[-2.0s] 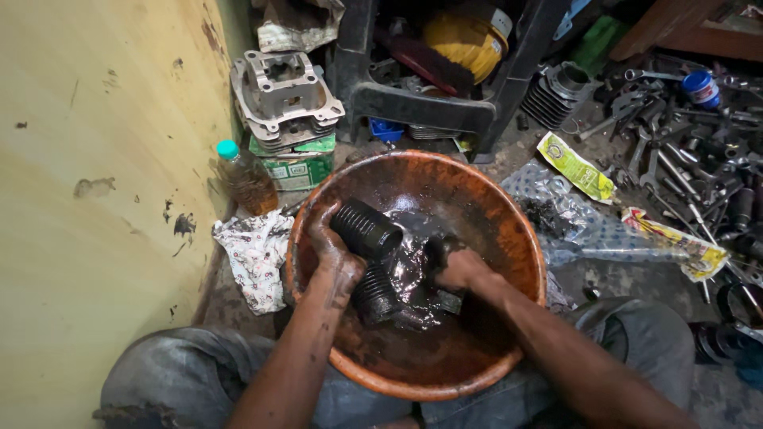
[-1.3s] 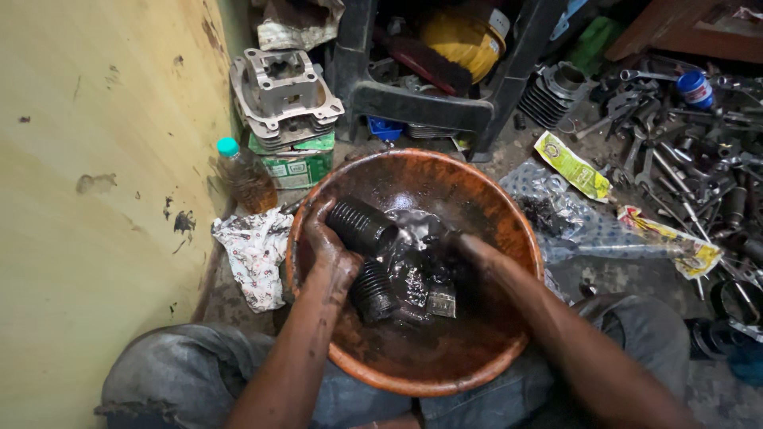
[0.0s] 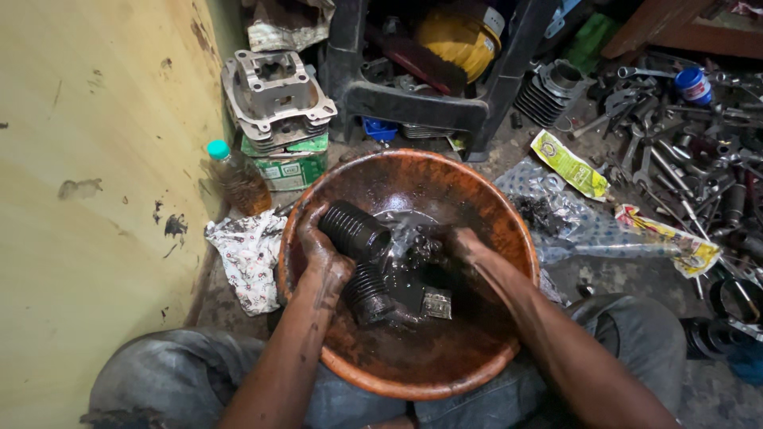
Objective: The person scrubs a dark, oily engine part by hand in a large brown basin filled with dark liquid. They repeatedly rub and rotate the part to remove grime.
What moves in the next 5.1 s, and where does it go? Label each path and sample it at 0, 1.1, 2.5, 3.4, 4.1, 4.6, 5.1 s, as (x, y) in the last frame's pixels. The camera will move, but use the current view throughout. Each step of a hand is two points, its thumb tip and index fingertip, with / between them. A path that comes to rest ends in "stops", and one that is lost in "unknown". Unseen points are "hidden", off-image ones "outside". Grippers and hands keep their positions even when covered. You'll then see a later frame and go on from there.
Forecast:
black ribbed rubber boot: (354, 231) (356, 230) (348, 227) (359, 232) (368, 224) (372, 226) (373, 204)
left hand: (324, 202)/(343, 204) (325, 203)/(343, 202) (312, 205)/(351, 202) (332, 201)/(357, 207) (334, 207)/(349, 201) (359, 215)/(314, 222) (389, 192)/(344, 167)
right hand: (434, 233)/(427, 238) (552, 174)/(546, 171) (444, 277)/(441, 273) (435, 271)/(416, 223) (410, 235)/(409, 235) (379, 263)/(374, 247) (387, 248)/(369, 227)

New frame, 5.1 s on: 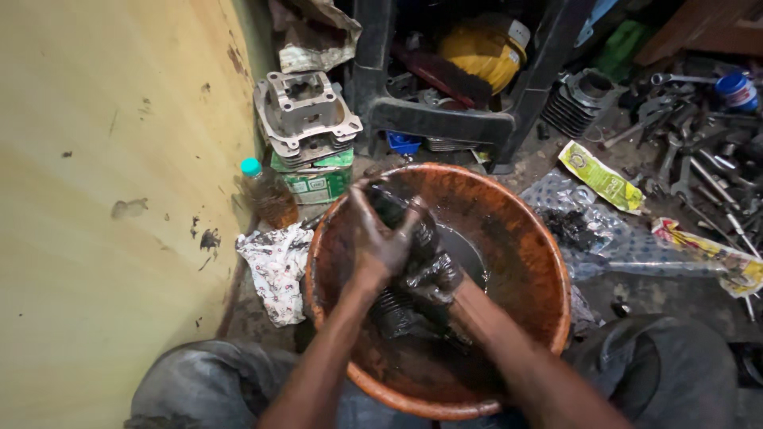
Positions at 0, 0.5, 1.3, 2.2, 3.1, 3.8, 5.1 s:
black ribbed rubber boot: (399, 220) (377, 218) (371, 230) (379, 245) (391, 246) (389, 239) (396, 248)
left hand: (415, 209)/(371, 185) (343, 196)/(357, 197) (356, 211)/(379, 209) (352, 224)/(378, 222) (362, 219)/(378, 215) (356, 211)/(372, 204) (373, 222)/(395, 220)
right hand: (412, 264)/(394, 242) (546, 231)/(533, 209) (596, 225)/(598, 207) (468, 295)/(459, 268) (422, 273)/(423, 271) (416, 280)/(418, 271) (406, 299)/(397, 291)

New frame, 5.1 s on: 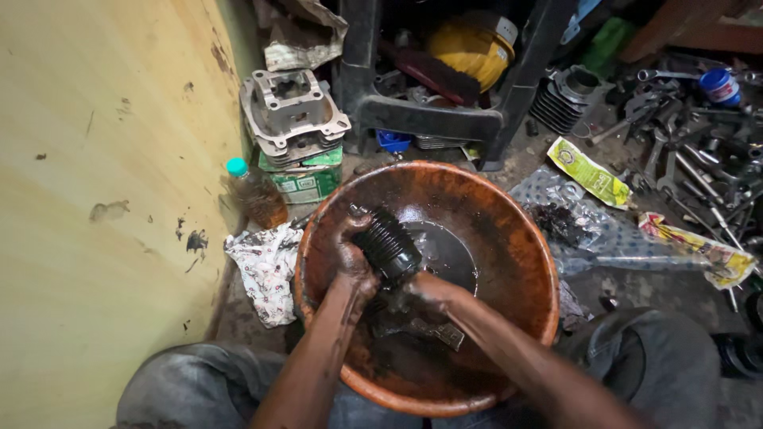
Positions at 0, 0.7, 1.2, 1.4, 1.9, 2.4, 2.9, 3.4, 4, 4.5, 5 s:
black ribbed rubber boot: (386, 245) (358, 227) (361, 232) (363, 233) (366, 233) (365, 236) (366, 236) (372, 244) (372, 245) (370, 248) (360, 243)
left hand: (362, 221)/(384, 218) (319, 209)/(341, 195) (325, 209)/(344, 193) (328, 212)/(345, 195) (332, 211)/(356, 202) (345, 215)/(375, 214) (341, 215)/(379, 215) (347, 217)/(367, 217) (347, 220)/(368, 222) (345, 220)/(364, 222) (334, 220)/(352, 220)
right hand: (398, 297)/(389, 289) (464, 261)/(449, 234) (573, 213)/(583, 221) (577, 213)/(585, 222) (582, 228)/(595, 233) (592, 215)/(608, 213) (534, 207)/(518, 197) (471, 287)/(473, 284) (457, 286)/(456, 293) (457, 281)/(460, 282) (406, 253)/(405, 250)

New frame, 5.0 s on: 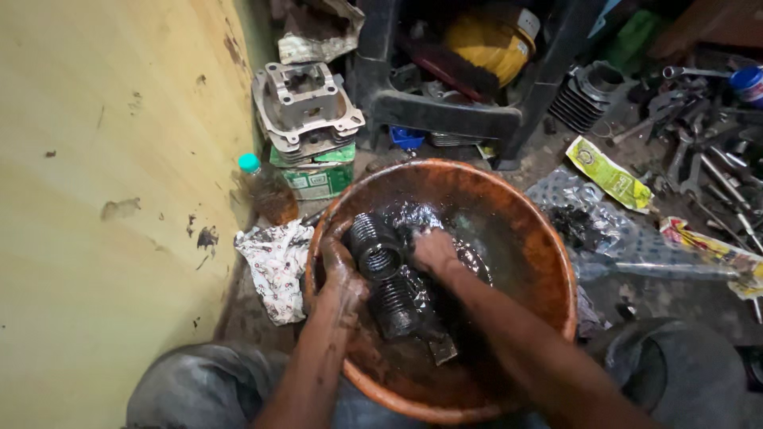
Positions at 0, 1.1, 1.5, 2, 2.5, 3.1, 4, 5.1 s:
black ribbed rubber boot: (374, 245) (374, 244) (379, 249) (391, 248) (392, 247) (404, 246) (401, 242) (384, 238)
left hand: (348, 221)/(366, 221) (349, 219)/(367, 219) (355, 220)/(373, 219) (371, 220)/(394, 226) (369, 214)/(386, 216) (386, 221)/(398, 217) (385, 216)/(399, 217) (355, 213)/(380, 212)
right hand: (419, 254)/(419, 251) (474, 281)/(481, 286) (473, 271)/(475, 266) (452, 260)/(438, 250) (458, 287)/(457, 285) (441, 270)/(442, 263) (416, 308)/(413, 279) (484, 285)/(488, 285)

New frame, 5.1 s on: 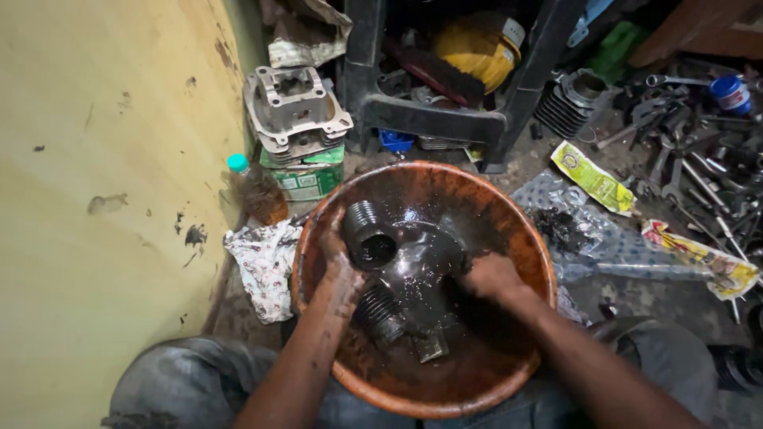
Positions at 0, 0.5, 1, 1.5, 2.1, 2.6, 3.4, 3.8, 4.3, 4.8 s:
black ribbed rubber boot: (370, 234) (369, 232) (377, 241) (373, 243) (358, 232) (372, 238) (383, 237) (388, 243) (396, 252) (411, 247)
left hand: (341, 208)/(367, 207) (346, 207)/(370, 210) (350, 210)/(373, 213) (346, 214)/(365, 212) (327, 208)/(361, 208) (338, 210)/(368, 207) (349, 202)/(377, 204) (351, 216)/(379, 220) (368, 210)/(387, 220) (386, 217)/(399, 221)
right hand: (469, 282)/(472, 281) (432, 286)/(435, 292) (428, 288)/(410, 275) (403, 317)/(397, 287) (453, 262)/(441, 259) (435, 288)/(434, 294) (431, 274)/(436, 274) (394, 307)/(393, 289) (422, 311)/(425, 292) (429, 299)/(407, 274)

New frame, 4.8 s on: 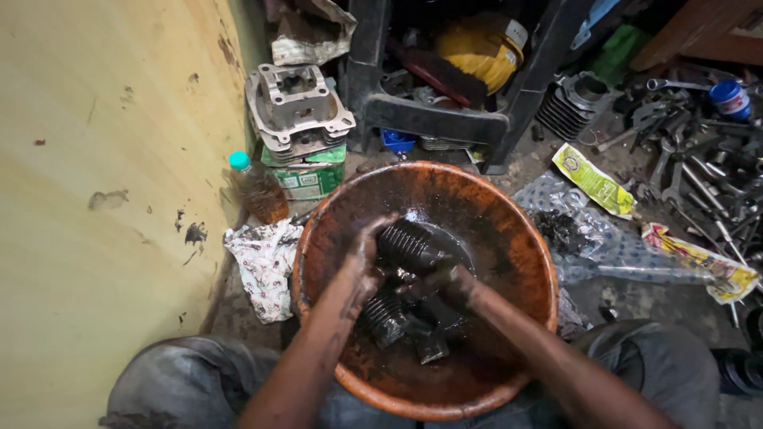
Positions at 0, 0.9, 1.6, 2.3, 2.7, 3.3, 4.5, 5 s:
black ribbed rubber boot: (411, 248) (410, 244) (414, 241) (421, 237) (418, 235) (417, 233) (410, 249) (413, 264)
left hand: (386, 218)/(399, 222) (415, 249)/(353, 211) (401, 239)/(387, 226) (394, 248)/(388, 235) (403, 248)/(386, 236) (384, 270)/(374, 225) (391, 218)/(354, 214) (393, 223)/(401, 235)
right hand: (428, 300)/(407, 275) (444, 261)/(436, 261) (442, 245)/(429, 248) (431, 247)/(427, 246) (438, 246)/(439, 250) (456, 228)/(448, 236) (433, 242)/(414, 251) (420, 311)/(411, 288)

